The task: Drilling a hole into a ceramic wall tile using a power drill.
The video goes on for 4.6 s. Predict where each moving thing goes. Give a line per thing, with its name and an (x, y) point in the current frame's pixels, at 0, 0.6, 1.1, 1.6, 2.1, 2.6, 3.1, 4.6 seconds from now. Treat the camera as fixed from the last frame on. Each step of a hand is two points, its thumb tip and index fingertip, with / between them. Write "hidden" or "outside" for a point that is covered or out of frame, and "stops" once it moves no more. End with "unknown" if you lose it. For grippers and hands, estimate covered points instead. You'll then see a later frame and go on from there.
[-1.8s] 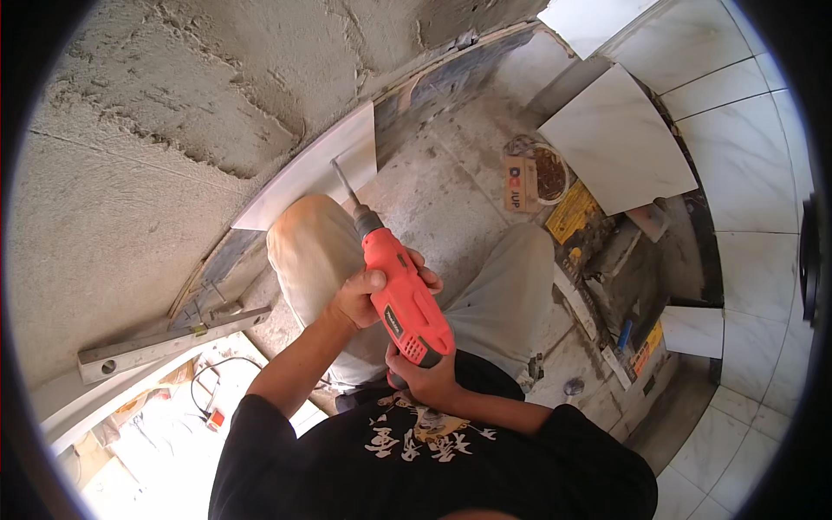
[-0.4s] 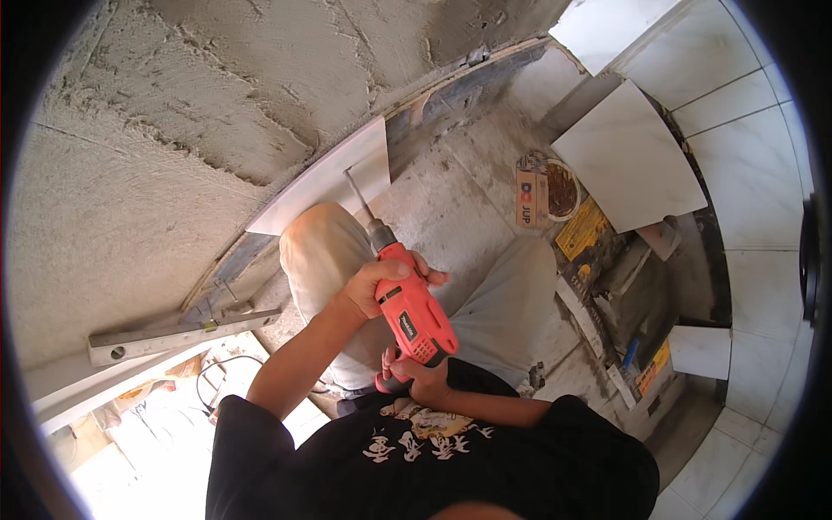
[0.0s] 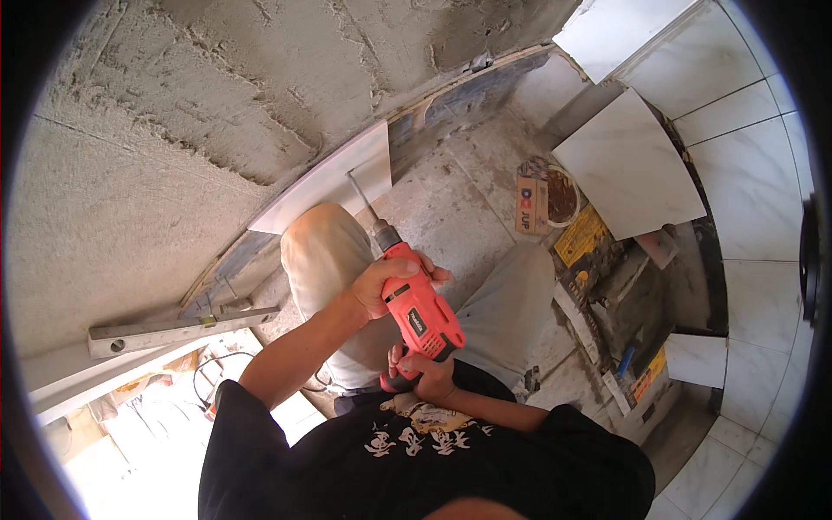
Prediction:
red power drill: (416, 307) (418, 304) (400, 302) (404, 307) (414, 304) (410, 307) (408, 307) (421, 298)
left hand: (412, 266)/(429, 266) (416, 267)/(432, 269) (384, 255)/(408, 254) (388, 269)/(411, 275) (395, 266)/(424, 265) (388, 269)/(417, 270) (388, 271)/(416, 270) (412, 259)/(432, 260)
right hand: (405, 361)/(402, 352) (410, 361)/(402, 326) (384, 353)/(388, 323) (389, 355)/(390, 334) (398, 358)/(397, 346) (395, 362)/(394, 354) (393, 358)/(396, 354) (414, 348)/(407, 333)

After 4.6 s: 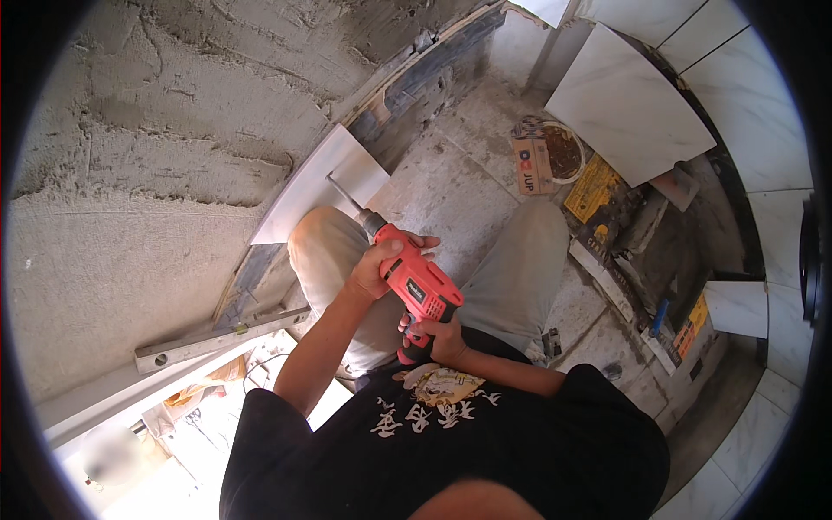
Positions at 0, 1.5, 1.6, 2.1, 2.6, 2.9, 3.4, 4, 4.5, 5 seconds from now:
left hand: (397, 243)/(420, 241) (378, 251)/(408, 248) (379, 250)/(409, 248) (407, 234)/(424, 237) (396, 238)/(420, 238) (384, 243)/(414, 240) (379, 246)/(412, 244) (382, 246)/(412, 245) (395, 235)/(420, 241) (370, 244)/(408, 244)

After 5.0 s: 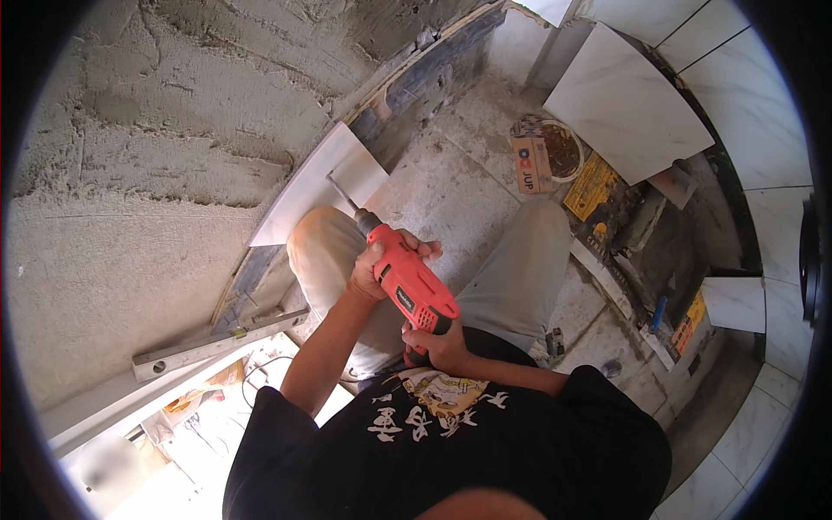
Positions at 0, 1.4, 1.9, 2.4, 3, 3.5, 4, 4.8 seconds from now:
red power drill: (411, 279) (422, 278) (421, 275) (424, 282) (427, 278) (428, 283) (424, 282) (428, 275)
left hand: (374, 244)/(412, 244) (392, 237)/(422, 240) (391, 235)/(423, 237) (391, 237)/(426, 241) (411, 233)/(436, 237) (411, 242)/(433, 242) (399, 244)/(427, 242) (410, 232)/(431, 239)
right hand: (405, 333)/(409, 321) (419, 325)/(416, 310) (419, 324)/(417, 314) (420, 329)/(417, 315) (434, 328)/(421, 309) (431, 334)/(423, 312) (424, 336)/(417, 315) (433, 325)/(421, 310)

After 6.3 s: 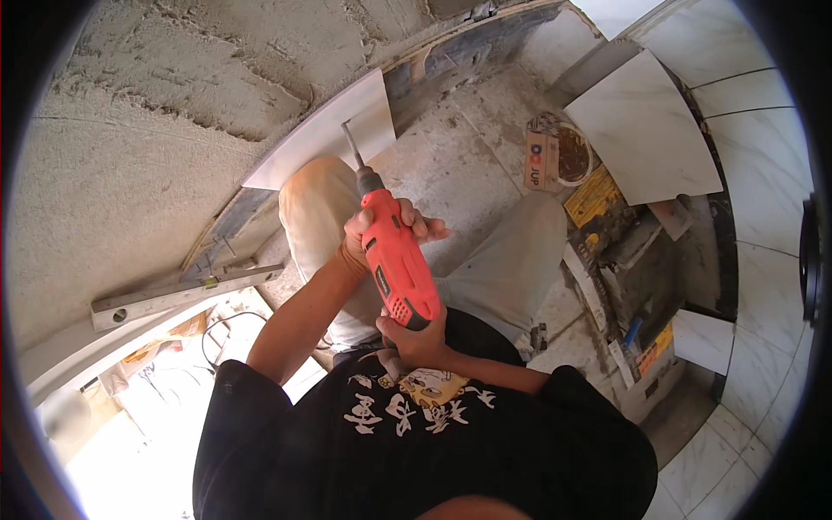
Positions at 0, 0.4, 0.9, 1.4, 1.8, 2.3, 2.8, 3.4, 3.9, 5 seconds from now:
red power drill: (397, 261) (398, 260) (415, 254) (416, 253) (406, 255) (417, 253) (415, 253) (408, 254) (424, 248) (424, 246)
left hand: (358, 212)/(403, 222) (359, 212)/(404, 222) (394, 204)/(422, 214) (397, 205)/(423, 214) (381, 210)/(412, 216) (401, 206)/(425, 215) (398, 202)/(421, 213) (387, 209)/(414, 216) (417, 198)/(430, 205) (413, 191)/(432, 202)
right hand: (381, 322)/(391, 286) (382, 316)/(390, 292) (398, 304)/(401, 290) (398, 303)/(402, 286) (387, 310)/(393, 298) (402, 305)/(402, 287) (397, 301)/(398, 281) (390, 307)/(393, 295) (420, 299)/(406, 273) (416, 297)/(404, 264)

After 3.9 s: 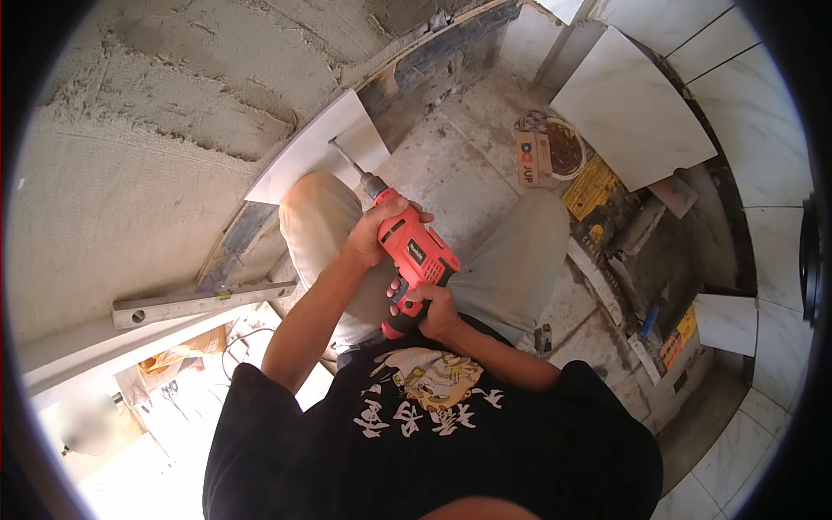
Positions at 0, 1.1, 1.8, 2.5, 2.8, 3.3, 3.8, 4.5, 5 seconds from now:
red power drill: (413, 247) (411, 245) (456, 242) (461, 256) (466, 264) (469, 264) (466, 258) (465, 248) (471, 244)
white ceramic tile with drilled hole: (321, 148) (321, 148) (330, 152) (325, 165) (317, 159) (318, 181) (307, 203) (307, 175) (311, 167)
left hand: (400, 199)/(416, 207) (394, 192)/(417, 204) (308, 134)/(305, 114) (298, 144)/(280, 134) (271, 141)/(263, 137) (275, 176)/(262, 176) (276, 204)/(264, 196) (293, 157)/(279, 145) (293, 155)/(282, 144)
right hand: (413, 296)/(400, 273) (408, 293)/(396, 264) (448, 290)/(429, 257) (454, 303)/(439, 273) (458, 312)/(445, 278) (459, 312)/(448, 279) (461, 302)/(449, 275) (463, 293)/(450, 267) (471, 290)/(457, 262)

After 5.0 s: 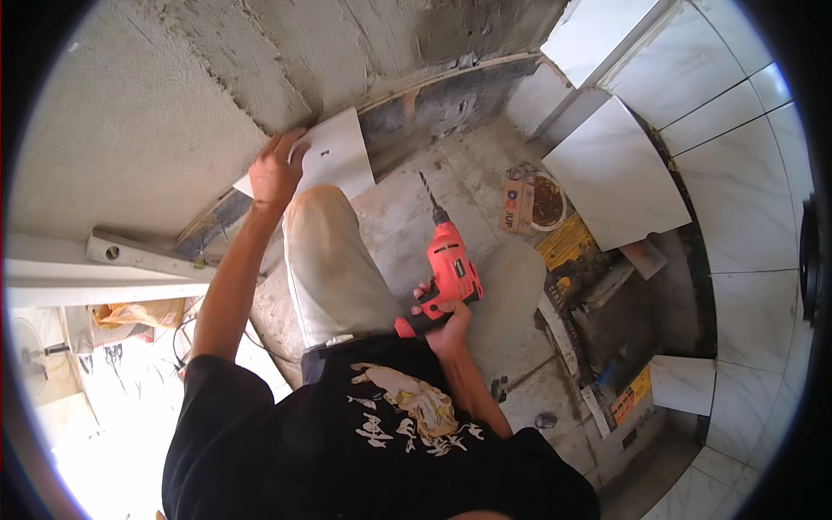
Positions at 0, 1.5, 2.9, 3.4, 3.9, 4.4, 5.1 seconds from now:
red power drill: (451, 266) (405, 277) (388, 269) stops
left hand: (309, 146)/(302, 132) (314, 145)/(311, 135) (375, 241)/(392, 246) (388, 222)/(394, 231) (389, 219)/(396, 224) stops
right hand: (444, 309)/(434, 281) (396, 328)/(388, 289) (394, 320)/(371, 284) (389, 312)/(374, 281) (390, 316)/(375, 284) (390, 315)/(375, 284) (398, 313)/(379, 283)

